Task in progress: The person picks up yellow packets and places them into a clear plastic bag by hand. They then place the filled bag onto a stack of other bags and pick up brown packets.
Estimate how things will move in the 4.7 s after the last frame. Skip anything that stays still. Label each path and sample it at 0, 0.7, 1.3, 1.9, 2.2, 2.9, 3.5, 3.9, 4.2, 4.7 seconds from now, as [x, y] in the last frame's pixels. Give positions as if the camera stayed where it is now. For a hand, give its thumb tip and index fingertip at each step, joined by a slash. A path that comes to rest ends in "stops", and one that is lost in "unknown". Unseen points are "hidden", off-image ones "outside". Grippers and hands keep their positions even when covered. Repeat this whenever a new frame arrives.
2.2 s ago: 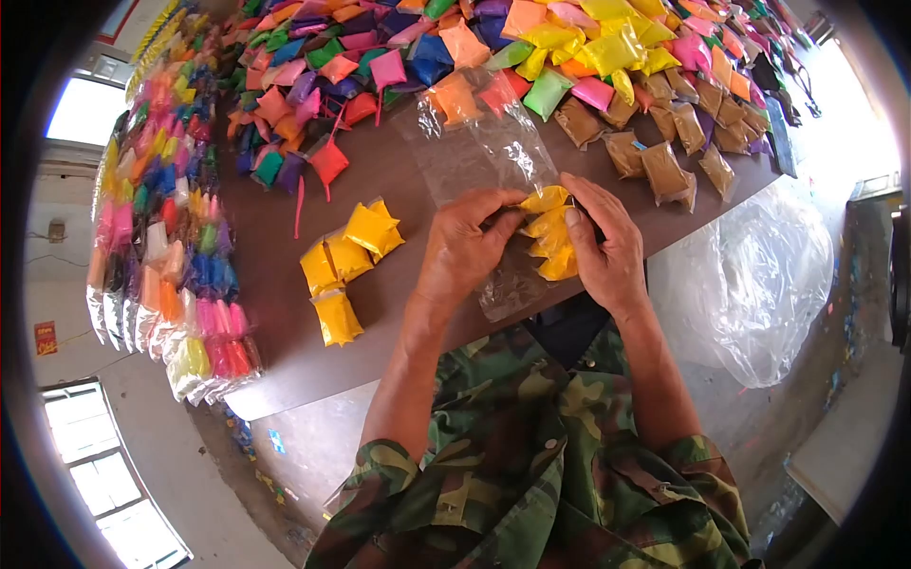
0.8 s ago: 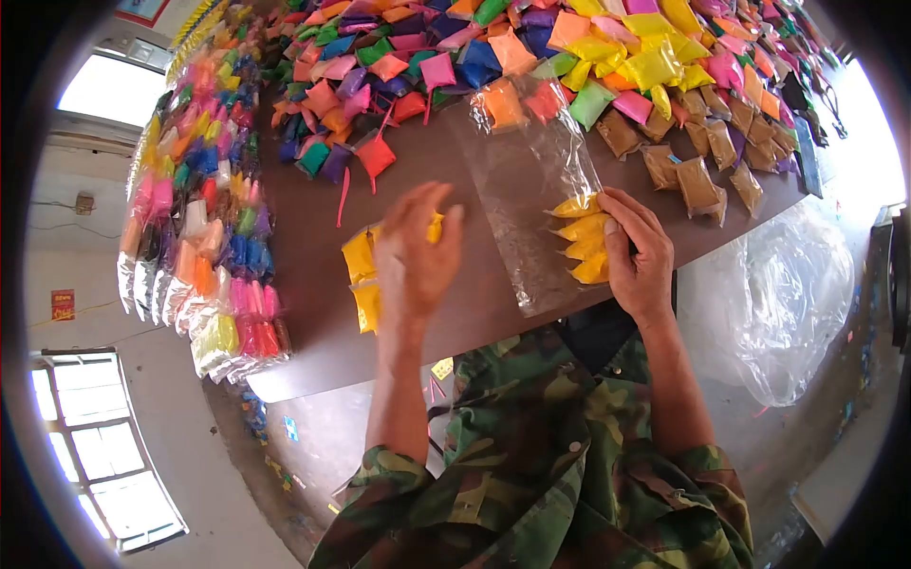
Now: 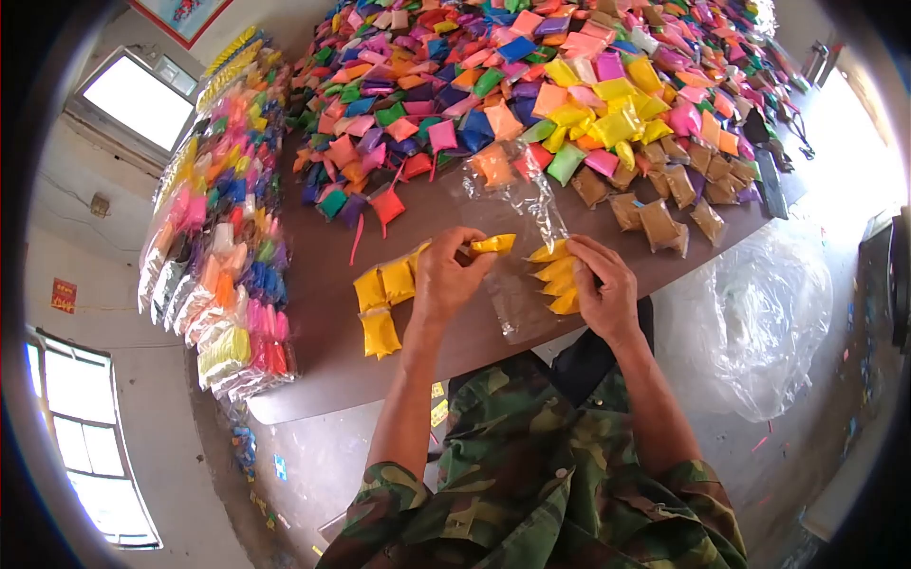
yellow packet: [494, 243] [556, 234] [527, 235] [527, 238] [524, 237] [527, 243] [521, 256] [520, 256] [526, 252] [515, 248]
yellow packet: [379, 333] [379, 333] [379, 333] [379, 333] [379, 333] [379, 333] [379, 333] [369, 343] [388, 345] [457, 264]
left hand: [489, 255]/[479, 239] [540, 250]/[539, 235] [526, 262]/[525, 243] [535, 258]/[539, 235] [524, 255]/[525, 237] [523, 255]/[519, 242] [375, 325]/[352, 315] [364, 341]/[353, 328] [367, 350]/[370, 335] [436, 279]/[435, 265]
right hand: [581, 264]/[573, 244] [573, 252]/[572, 216] [553, 234]/[547, 221] [555, 231]/[550, 215] [554, 234]/[551, 219] [554, 234]/[550, 220] [554, 232]/[552, 220] [562, 229]/[558, 218] [569, 228]/[565, 217] [555, 234]/[554, 223]

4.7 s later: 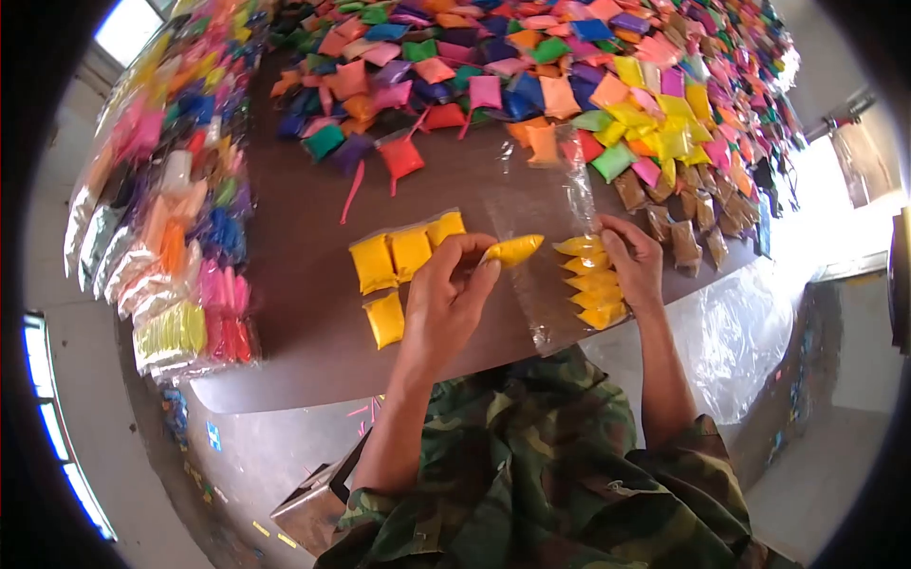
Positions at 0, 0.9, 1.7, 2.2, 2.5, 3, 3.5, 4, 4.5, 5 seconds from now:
yellow packet: [512, 252] [581, 228] [573, 230] [571, 231] [573, 232] [574, 230] [579, 230] hidden hidden hidden
yellow packet: [386, 319] [386, 319] [386, 319] [392, 324] [418, 335] [534, 212] [564, 216] [577, 218] stops
left hand: [493, 268]/[489, 248] [565, 233]/[573, 214] [543, 250]/[540, 232] [393, 331]/[364, 312] [416, 347]/[396, 315] [531, 219]/[517, 198] [550, 228]/[542, 212] [554, 226]/[558, 208] [561, 223]/[566, 209] [551, 232]/[567, 209]
right hand: [602, 234]/[598, 220] [604, 230]/[598, 216] [603, 231]/[599, 215] [602, 231]/[599, 216] [604, 231]/[599, 217] [603, 233]/[601, 216] [613, 213]/[606, 201] [594, 190]/[587, 184] [588, 199]/[589, 185] [585, 199]/[585, 185]

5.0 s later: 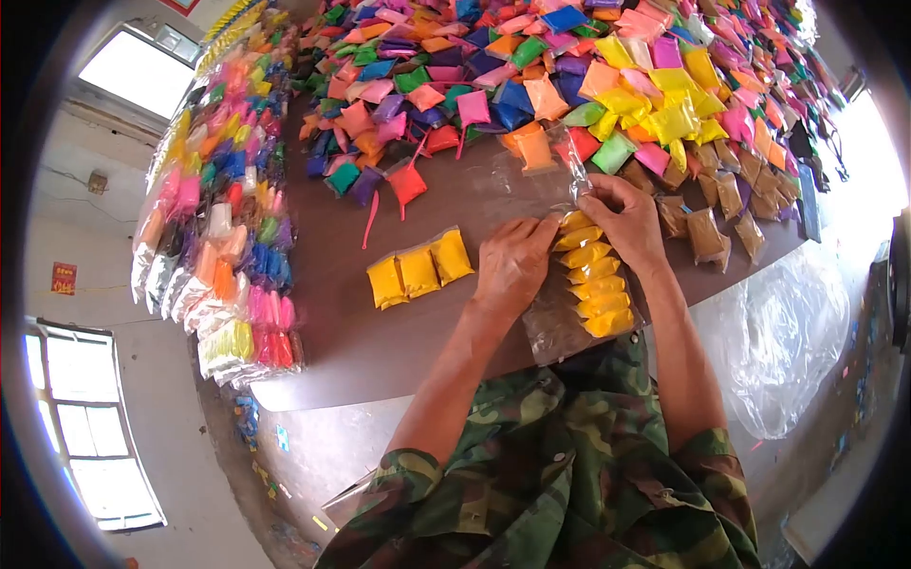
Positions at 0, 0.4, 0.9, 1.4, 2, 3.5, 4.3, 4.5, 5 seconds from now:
yellow packet: [386, 283] [386, 283] [381, 286] [522, 205] [565, 209] [568, 215] [572, 215] [571, 215] [579, 215]
yellow packet: [417, 272] [417, 272] [417, 272] [417, 272] [417, 272] [422, 257] [537, 206] [544, 208] [573, 200]
left hand: [545, 239]/[557, 215] [407, 257]/[394, 237] [381, 294]/[372, 279] [507, 219]/[499, 205] [541, 226]/[545, 207] [418, 259]/[411, 237] [518, 209]/[514, 191] [522, 221]/[527, 197] [546, 214]/[556, 195]

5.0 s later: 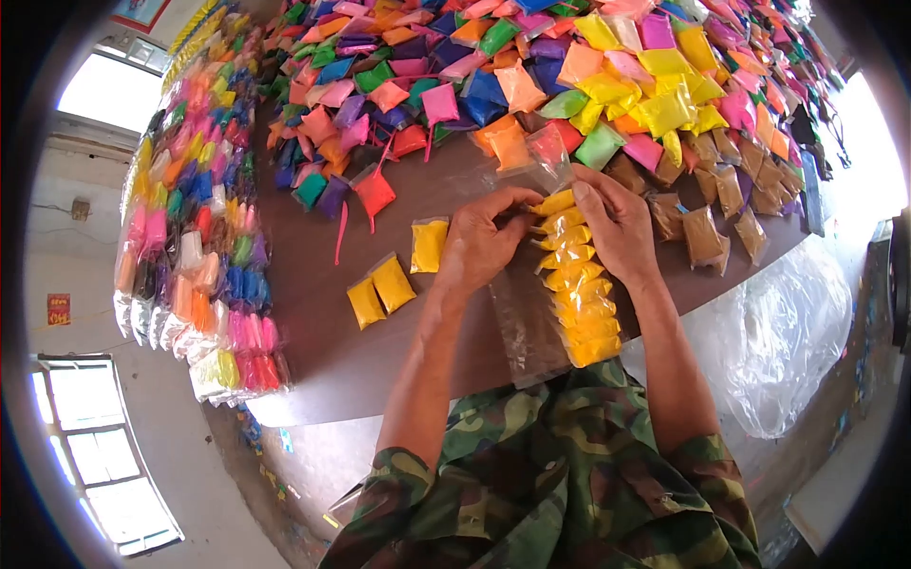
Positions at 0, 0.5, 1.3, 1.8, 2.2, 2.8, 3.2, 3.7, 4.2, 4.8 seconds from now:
yellow packet: [428, 245] [428, 245] [434, 263] [508, 198] [546, 190] [554, 193] [550, 202] stops
yellow packet: [393, 283] [393, 283] [393, 283] [393, 283] [393, 283] [393, 283] [393, 283] [399, 290] [422, 271] [428, 249]
left hand: [524, 221]/[534, 199] [526, 222]/[538, 202] [432, 255]/[418, 229] [485, 209]/[486, 192] [518, 212]/[524, 193] [520, 211]/[531, 185] [390, 272]/[377, 247] [388, 293]/[377, 268] [413, 267]/[402, 257] [411, 246]/[400, 244]

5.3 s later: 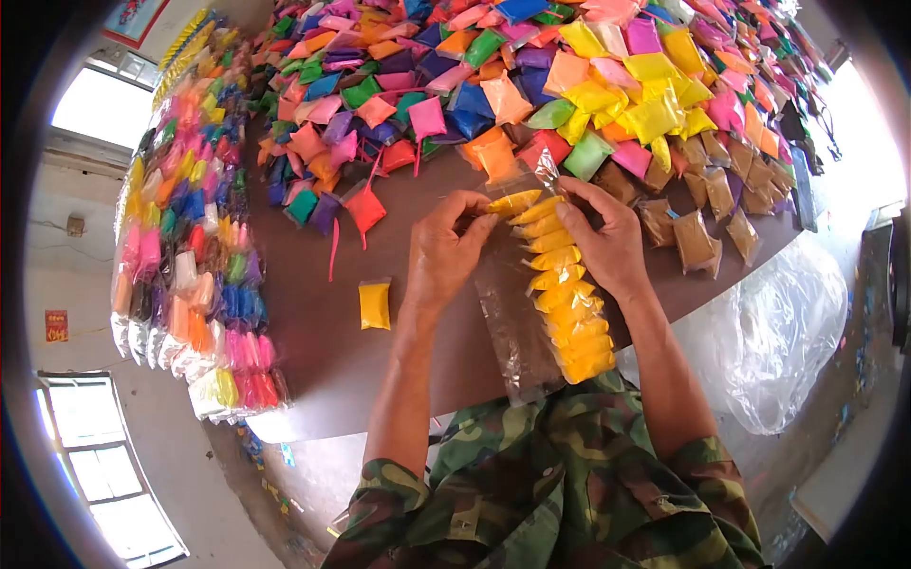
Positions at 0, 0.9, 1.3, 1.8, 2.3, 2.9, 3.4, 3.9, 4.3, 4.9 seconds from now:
clear plastic bag: [538, 284] [538, 283] [534, 286] [535, 282] [538, 282] [536, 278] [538, 272] [530, 286] [423, 334] [403, 330]
yellow packet: [557, 277] [557, 274] [557, 274] [556, 273] [556, 275] [555, 275] [555, 274] [555, 299] [384, 368] [384, 358]
yellow packet: [555, 259] [554, 255] [555, 256] [554, 255] [553, 256] [553, 256] [553, 255] [550, 282] [396, 358] [395, 350]
yellow packet: [514, 202] [544, 189] [541, 196] [540, 199] [542, 196] [544, 191] [549, 186] hidden hidden hidden
yellow packet: [374, 304] [374, 304] [374, 295] [374, 283] [481, 192] [527, 183] [543, 176] [540, 191] [490, 310] [463, 330]
left hand: [489, 216]/[487, 205] [511, 207]/[516, 189] [426, 255]/[415, 235] [377, 293]/[369, 276] [470, 207]/[466, 185] [502, 202]/[505, 180] [511, 190]/[515, 163] [485, 352]/[470, 323] [340, 308]/[330, 290] [385, 386]/[334, 358]
right hand: [560, 211]/[563, 184] [568, 205]/[567, 176] [568, 204]/[567, 179] [569, 204]/[568, 180] [569, 204]/[568, 180] [569, 208]/[571, 171] [573, 206]/[570, 171] [573, 214]/[570, 183] [500, 377]/[500, 343] [398, 348]/[378, 325]

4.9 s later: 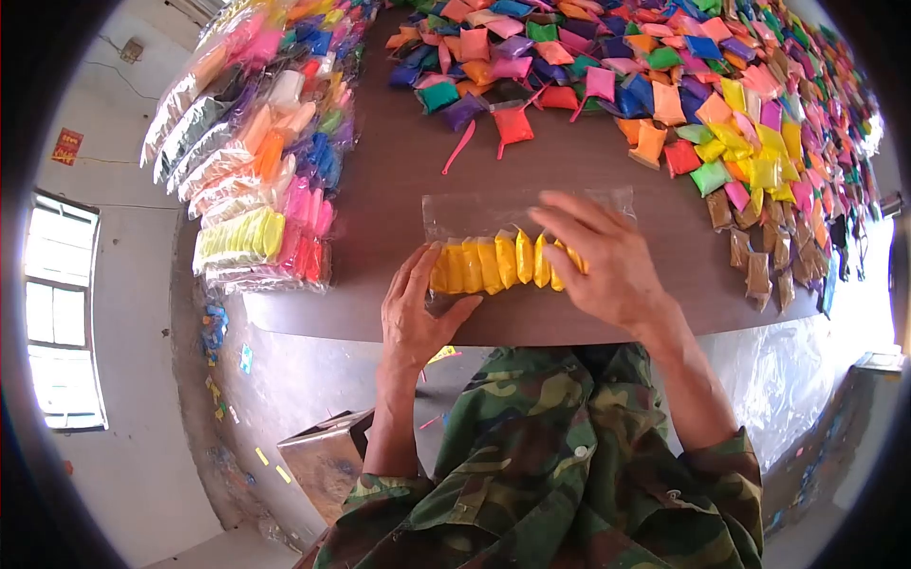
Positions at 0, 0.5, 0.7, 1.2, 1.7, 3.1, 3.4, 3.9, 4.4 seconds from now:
clear plastic bag: [524, 245] [508, 247] [502, 248] [503, 259] [508, 268] [521, 268] [522, 269] [524, 263] [533, 271]
yellow packet: [488, 266] [486, 268] [486, 271] [489, 278] [498, 284] [485, 292] stops
yellow packet: [505, 262] [502, 265] [503, 266] [507, 273] [513, 279] [504, 290] stops
yellow packet: [611, 256] [589, 259] [580, 255] hidden hidden hidden hidden hidden hidden
left hand: [469, 298]/[436, 245] [452, 294]/[416, 252] [448, 293]/[419, 259] [432, 289]/[421, 267] [430, 288]/[431, 277] [427, 280]/[427, 274] stops
right hand: [553, 248]/[541, 218] [475, 240]/[452, 240] [465, 250]/[454, 248] [454, 254]/[452, 247] [444, 268]/[450, 271] [525, 267]/[516, 258] [532, 261]/[530, 255] [560, 266]/[566, 261] [582, 248]/[583, 238]

